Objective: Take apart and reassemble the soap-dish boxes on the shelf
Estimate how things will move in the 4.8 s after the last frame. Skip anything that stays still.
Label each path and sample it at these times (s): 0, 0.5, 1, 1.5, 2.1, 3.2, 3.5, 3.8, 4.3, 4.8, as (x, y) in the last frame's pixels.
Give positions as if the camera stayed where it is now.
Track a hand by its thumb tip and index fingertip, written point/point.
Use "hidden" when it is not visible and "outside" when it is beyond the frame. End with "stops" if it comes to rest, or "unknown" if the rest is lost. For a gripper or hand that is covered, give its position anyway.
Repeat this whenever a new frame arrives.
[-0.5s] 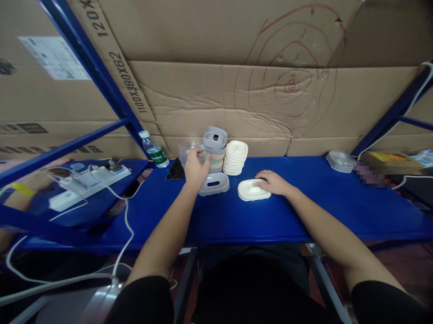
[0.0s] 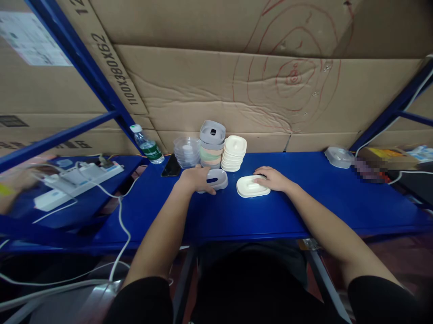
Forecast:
cream soap-dish base: (253, 186) (254, 187) (241, 201) hidden hidden hidden hidden hidden hidden hidden
gray slotted soap-dish tray: (212, 180) (226, 178) (244, 187) (245, 188) (244, 183) stops
clear plastic soap-dish lid: (187, 147) (187, 147) (187, 147) (187, 147) (187, 147) (174, 126) (245, 167) (247, 169) (248, 170) (244, 175)
left hand: (215, 194)/(210, 172) (232, 188)/(226, 175) (246, 200)/(241, 176) (236, 202)/(244, 177) (238, 186)/(237, 171) (174, 143)/(173, 144) (227, 168)/(225, 176) (232, 163)/(233, 166) (237, 173)/(233, 168) (238, 173)/(229, 181)
right hand: (254, 181)/(252, 177) (263, 170)/(262, 169) (254, 202)/(245, 172) (253, 204)/(242, 175) (252, 199)/(244, 173) (251, 197)/(246, 169) (257, 180)/(253, 163) (261, 173)/(264, 178) (261, 162)/(262, 168) (258, 169)/(257, 174)

